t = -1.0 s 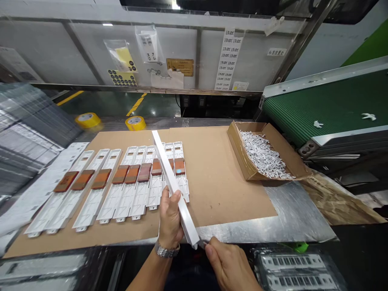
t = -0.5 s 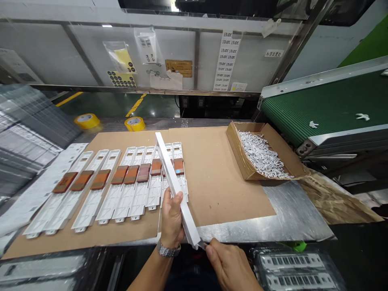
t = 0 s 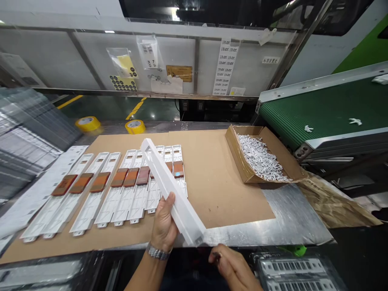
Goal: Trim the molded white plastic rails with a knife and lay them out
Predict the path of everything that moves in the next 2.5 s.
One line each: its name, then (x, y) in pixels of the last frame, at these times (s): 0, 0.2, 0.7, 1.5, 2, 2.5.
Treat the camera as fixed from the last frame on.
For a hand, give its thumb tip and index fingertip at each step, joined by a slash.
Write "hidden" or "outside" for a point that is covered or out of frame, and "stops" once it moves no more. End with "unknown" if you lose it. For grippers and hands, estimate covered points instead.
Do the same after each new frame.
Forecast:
white molded plastic rail: (172, 191) (167, 191) (154, 191) (151, 191) (147, 192) (159, 198)
small trimming knife: (216, 259) (222, 249) (213, 237) (212, 235) (215, 233) (231, 241)
left hand: (176, 192)/(175, 190) (170, 190)/(170, 184) (178, 201)/(152, 187) (183, 199)/(152, 188) (181, 201)/(150, 190) (172, 216)/(165, 187)
right hand: (220, 258)/(212, 268) (225, 250)/(211, 245) (216, 245)/(210, 235) (216, 243)/(212, 233) (219, 239)/(216, 232) (222, 246)/(216, 233)

